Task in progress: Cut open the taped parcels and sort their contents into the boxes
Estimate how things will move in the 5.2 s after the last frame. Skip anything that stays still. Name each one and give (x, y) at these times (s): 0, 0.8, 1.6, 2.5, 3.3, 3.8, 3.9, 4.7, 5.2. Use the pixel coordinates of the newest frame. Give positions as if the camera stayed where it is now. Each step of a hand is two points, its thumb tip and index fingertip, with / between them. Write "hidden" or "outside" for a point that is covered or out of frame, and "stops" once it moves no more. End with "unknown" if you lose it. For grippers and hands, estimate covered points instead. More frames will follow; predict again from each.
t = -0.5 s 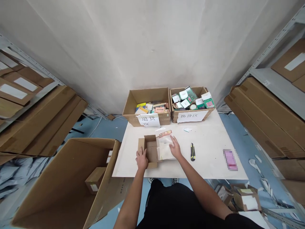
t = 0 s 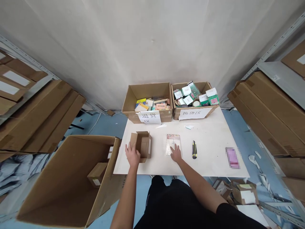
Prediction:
flat cream printed packet: (173, 144) (173, 144) (175, 141) (176, 123) (173, 118) (179, 117) (175, 115) (160, 115) (161, 99)
left hand: (138, 152)/(136, 142) (169, 150)/(168, 147) (173, 145)/(172, 142) (169, 142)/(167, 124) (176, 133)/(170, 117) (174, 131)/(171, 120) (181, 133)/(177, 118) (148, 123)/(146, 112) (145, 100)/(143, 95)
right hand: (171, 153)/(171, 146) (178, 159)/(175, 149) (178, 146)/(181, 141) (195, 142)/(192, 126) (187, 135)/(188, 122) (193, 136)/(192, 123) (188, 139)/(186, 124) (169, 119)/(167, 111) (171, 102)/(173, 99)

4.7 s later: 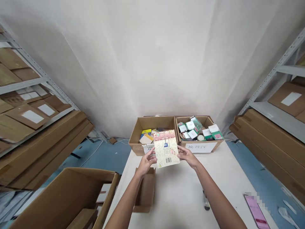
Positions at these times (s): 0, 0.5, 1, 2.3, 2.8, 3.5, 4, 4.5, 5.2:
small open cardboard box: (145, 190) (145, 190) (145, 190) (144, 187) (147, 192) (197, 193) hidden hidden hidden
flat cream printed packet: (166, 148) (168, 131) stops
translucent white packing wrap: hidden hidden hidden (160, 173) (147, 188) (193, 196) outside hidden hidden
left hand: (157, 159)/(155, 146) (154, 134)/(152, 128) (169, 176)/(169, 168) (146, 205)/(151, 197) (142, 219)/(144, 210) (183, 217)/(186, 214) outside unknown
right hand: (178, 155)/(175, 146) (178, 136)/(179, 133) (193, 178)/(190, 171) (162, 186)/(160, 183) (140, 201)/(143, 194) (198, 228)/(196, 222) unknown

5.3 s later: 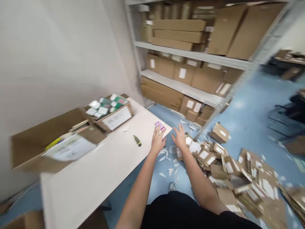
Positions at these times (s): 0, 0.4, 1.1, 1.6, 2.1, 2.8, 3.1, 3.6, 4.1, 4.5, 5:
left hand: (164, 138)/(166, 130) (68, 191)/(63, 181) outside outside outside outside outside outside outside outside outside
right hand: (173, 135)/(172, 128) (82, 176)/(74, 171) outside outside outside outside outside outside outside outside outside

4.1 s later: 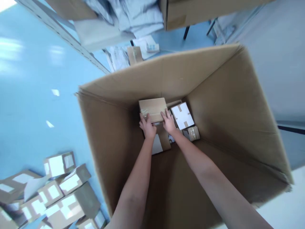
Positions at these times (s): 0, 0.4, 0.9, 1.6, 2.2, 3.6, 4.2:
taped brown parcel with white label: (153, 110) (166, 109) hidden outside outside outside outside
left hand: (152, 124)/(149, 114) (160, 135)/(162, 121) unknown
right hand: (164, 122)/(161, 112) (184, 132)/(180, 118) unknown

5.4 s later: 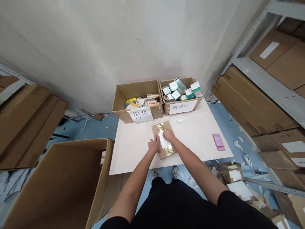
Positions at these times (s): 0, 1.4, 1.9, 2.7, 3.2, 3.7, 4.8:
black and yellow utility knife: hidden (182, 144) (179, 132) (179, 143) (179, 145) hidden (175, 125)
left hand: (161, 154)/(160, 135) (162, 153)/(160, 134) (163, 146)/(161, 137) (165, 148)/(161, 137) (165, 148)/(161, 137) (156, 140)/(155, 133) (162, 149)/(160, 145)
right hand: (164, 133)/(163, 126) (176, 145)/(185, 141) (180, 134)/(181, 129) (180, 145)/(178, 139) (180, 149)/(178, 142) unknown

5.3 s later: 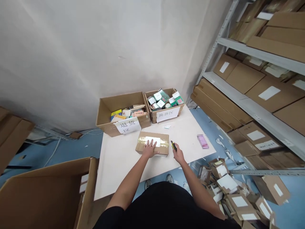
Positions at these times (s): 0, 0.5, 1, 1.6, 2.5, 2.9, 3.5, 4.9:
taped brown parcel with white label: (152, 144) (153, 146) (153, 147) (153, 147) (153, 148) (152, 148) (156, 149) (140, 148)
black and yellow utility knife: (174, 147) (173, 145) (171, 144) (172, 147) (176, 153) (173, 140) (166, 148) (151, 154)
left hand: (159, 153)/(156, 142) (161, 153)/(155, 144) (161, 153)/(155, 145) (161, 154)/(156, 145) (153, 151)/(151, 143) (154, 158)/(148, 153) (153, 159)/(150, 150) (131, 148)/(130, 142)
right hand: (174, 149)/(174, 144) (173, 148)/(171, 143) (173, 147)/(170, 141) (173, 153)/(171, 146) (172, 155)/(177, 150) (167, 142)/(173, 139) (163, 146)/(164, 148) (147, 153)/(149, 153)

